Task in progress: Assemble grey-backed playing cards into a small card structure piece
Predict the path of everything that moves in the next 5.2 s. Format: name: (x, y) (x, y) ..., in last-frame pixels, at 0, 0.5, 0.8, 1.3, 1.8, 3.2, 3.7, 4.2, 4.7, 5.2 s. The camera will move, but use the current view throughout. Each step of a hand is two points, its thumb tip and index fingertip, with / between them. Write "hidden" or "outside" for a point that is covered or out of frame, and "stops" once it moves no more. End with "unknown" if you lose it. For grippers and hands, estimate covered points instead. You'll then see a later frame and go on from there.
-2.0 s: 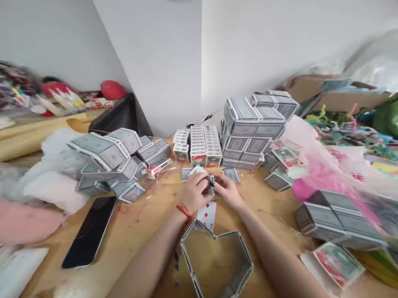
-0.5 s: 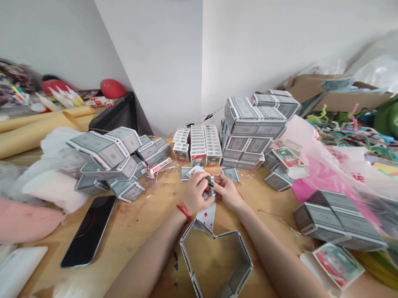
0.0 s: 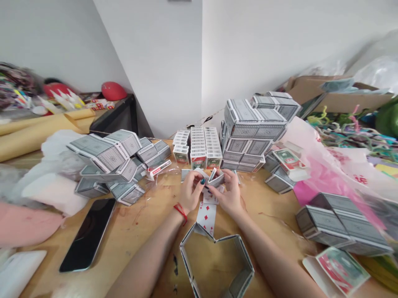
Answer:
folded grey-backed card piece: (215, 179) (213, 182) (211, 179) (214, 179) (210, 181) (211, 182) (212, 182) (209, 181) (213, 181) (211, 187)
left hand: (202, 181)/(203, 180) (207, 187)/(211, 177) (207, 186)/(205, 170) (212, 192)/(210, 172) (209, 190)/(209, 174) (207, 189)/(210, 175) (208, 188)/(210, 174) (205, 186)/(206, 172) (211, 188)/(215, 175) (209, 185)/(208, 184)
right hand: (209, 188)/(222, 172) (207, 192)/(213, 175) (213, 183)/(221, 168) (216, 187)/(217, 171) (217, 181)/(212, 173) (215, 180)/(213, 181) (218, 178)/(216, 184) (212, 186)/(210, 178) (215, 182)/(216, 183) (215, 179)/(213, 188)

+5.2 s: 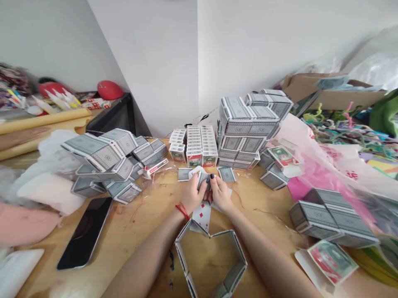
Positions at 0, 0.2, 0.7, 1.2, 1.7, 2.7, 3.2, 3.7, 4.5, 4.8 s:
folded grey-backed card piece: (206, 185) (207, 184) (205, 185) (207, 183) (223, 174) stops
folded grey-backed card piece: (183, 174) (183, 174) (183, 174) (183, 174) (183, 174) (182, 172) (201, 187) (203, 184) (197, 185) (199, 181)
left hand: (205, 182)/(204, 182) (206, 184)/(205, 183) (200, 180)/(200, 187) (200, 178)/(203, 173) (210, 188)/(209, 176) (184, 172)/(180, 165) (194, 180)/(198, 179) (202, 181)/(203, 180) (200, 176)/(201, 185) (198, 176)/(198, 185)
right hand: (211, 177)/(209, 186) (212, 176)/(210, 187) (206, 183)/(207, 192) (214, 176)/(213, 182) (232, 174)/(236, 170) (231, 196)/(232, 188) (203, 189)/(202, 188) (206, 191)/(205, 184) (204, 189)/(210, 197) (207, 180)/(207, 187)

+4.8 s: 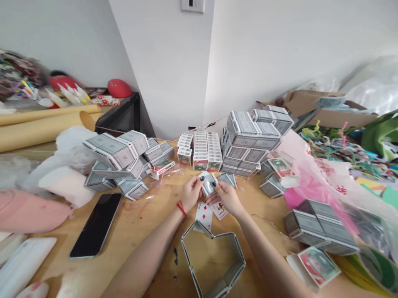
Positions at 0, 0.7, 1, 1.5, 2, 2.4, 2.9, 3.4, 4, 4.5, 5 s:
folded grey-backed card piece: (208, 185) (207, 187) (208, 188) (208, 188) (230, 180) stops
joker playing card: (220, 210) (220, 210) (220, 210) (220, 210) (220, 210) (222, 206) (236, 188) (209, 189) (222, 180) (221, 182) (220, 183)
left hand: (204, 180)/(202, 188) (203, 180)/(204, 188) (204, 179)/(202, 194) (201, 180)/(203, 197) (213, 192)/(213, 185) (213, 193)/(213, 184) (211, 190)/(213, 186) (202, 186)/(207, 182) (210, 190)/(209, 177) (205, 184)/(205, 184) (205, 183)/(204, 186)
right hand: (211, 184)/(211, 191) (212, 178)/(212, 191) (212, 179)/(214, 194) (213, 179)/(213, 193) (236, 184)/(239, 179) (222, 209)/(229, 196) (243, 186)/(242, 193) (214, 181)/(212, 186) (223, 181)/(224, 176) (218, 183)/(217, 181) (217, 184)/(215, 183)

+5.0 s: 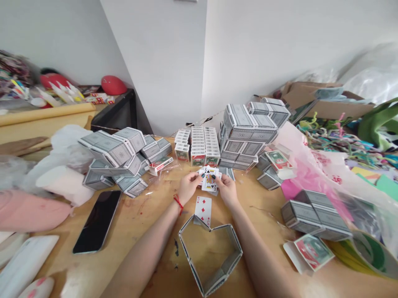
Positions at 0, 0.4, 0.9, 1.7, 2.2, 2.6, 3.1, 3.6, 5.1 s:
left hand: (203, 178)/(203, 181) (203, 178)/(203, 182) (203, 178)/(203, 183) (204, 178)/(204, 181) (204, 179)/(204, 182) (204, 179)/(203, 184) (203, 180)/(205, 182) (211, 183)/(208, 185) (210, 178)/(204, 190)
right hand: (215, 178)/(213, 177) (214, 178)/(213, 177) (214, 177)/(213, 177) (214, 178)/(212, 176) (214, 178)/(213, 176) (213, 179)/(214, 178) (214, 178)/(216, 178) (215, 180)/(218, 184) (211, 182)/(216, 184)

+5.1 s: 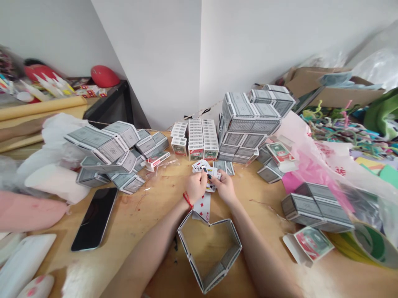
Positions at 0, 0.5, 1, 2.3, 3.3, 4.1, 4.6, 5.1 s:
left hand: (208, 173)/(202, 186) (209, 176)/(205, 184) (209, 176)/(205, 185) (201, 174)/(201, 176) (208, 181)/(210, 179) (203, 174)/(202, 175) (208, 180)/(209, 182) (204, 175)/(202, 181)
right hand: (209, 177)/(215, 179) (216, 172)/(217, 171) (217, 173)/(218, 173) (214, 176)/(213, 177) (216, 176)/(214, 175) (216, 173)/(212, 167) stops

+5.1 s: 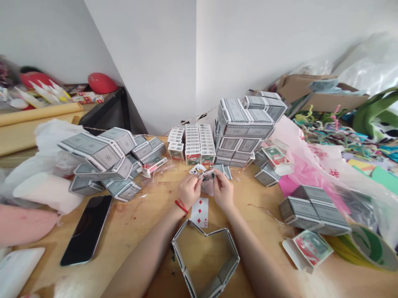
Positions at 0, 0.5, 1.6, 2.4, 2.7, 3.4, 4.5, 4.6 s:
left hand: (201, 180)/(199, 187) (204, 184)/(208, 181) (203, 186)/(209, 180) (204, 185)/(207, 180) (203, 186)/(209, 180) (205, 181)/(202, 190) (204, 181)/(198, 191) (205, 181)/(199, 190)
right hand: (215, 178)/(212, 170) (215, 178)/(212, 173) (214, 176)/(212, 173) (218, 175)/(211, 171) (214, 175)/(212, 174) (216, 181)/(211, 182) (214, 179)/(213, 181) (215, 179)/(216, 181)

